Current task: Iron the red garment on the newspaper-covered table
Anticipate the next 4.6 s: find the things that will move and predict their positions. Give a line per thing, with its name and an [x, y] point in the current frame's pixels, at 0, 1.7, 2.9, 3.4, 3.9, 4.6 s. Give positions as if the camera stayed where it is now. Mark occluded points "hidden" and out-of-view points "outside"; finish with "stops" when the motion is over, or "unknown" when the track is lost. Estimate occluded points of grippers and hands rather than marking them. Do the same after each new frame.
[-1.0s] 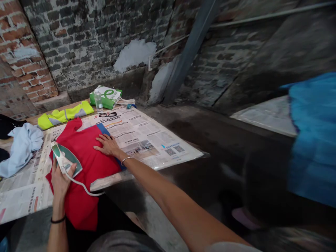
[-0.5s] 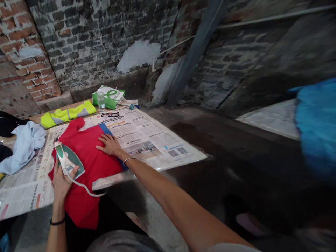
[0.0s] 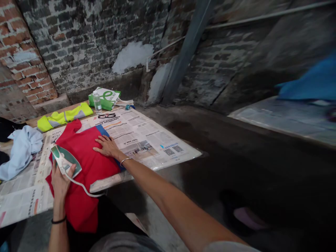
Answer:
green and white iron: [66, 160] hidden hidden [68, 170] [67, 166] [66, 160]

